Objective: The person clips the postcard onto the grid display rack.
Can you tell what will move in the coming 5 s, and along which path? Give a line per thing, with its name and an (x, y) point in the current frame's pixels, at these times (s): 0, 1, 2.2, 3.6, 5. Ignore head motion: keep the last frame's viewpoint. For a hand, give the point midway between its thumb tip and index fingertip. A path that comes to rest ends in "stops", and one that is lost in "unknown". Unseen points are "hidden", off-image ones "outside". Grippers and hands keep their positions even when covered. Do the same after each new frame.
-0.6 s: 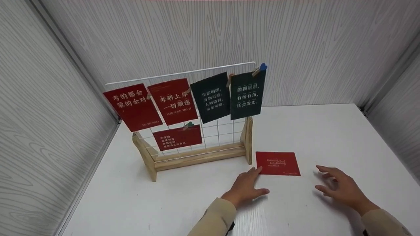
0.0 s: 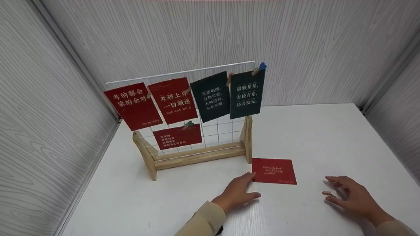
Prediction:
red postcard with white cursive text: (274, 171) (269, 185) (268, 185) (231, 162) (225, 135)
small wooden clothespin: (327, 193) (327, 193) (304, 179) (263, 153) (242, 120)
left hand: (255, 179) (250, 185) (249, 177) (214, 153) (207, 128)
right hand: (322, 184) (324, 191) (302, 177) (262, 148) (244, 116)

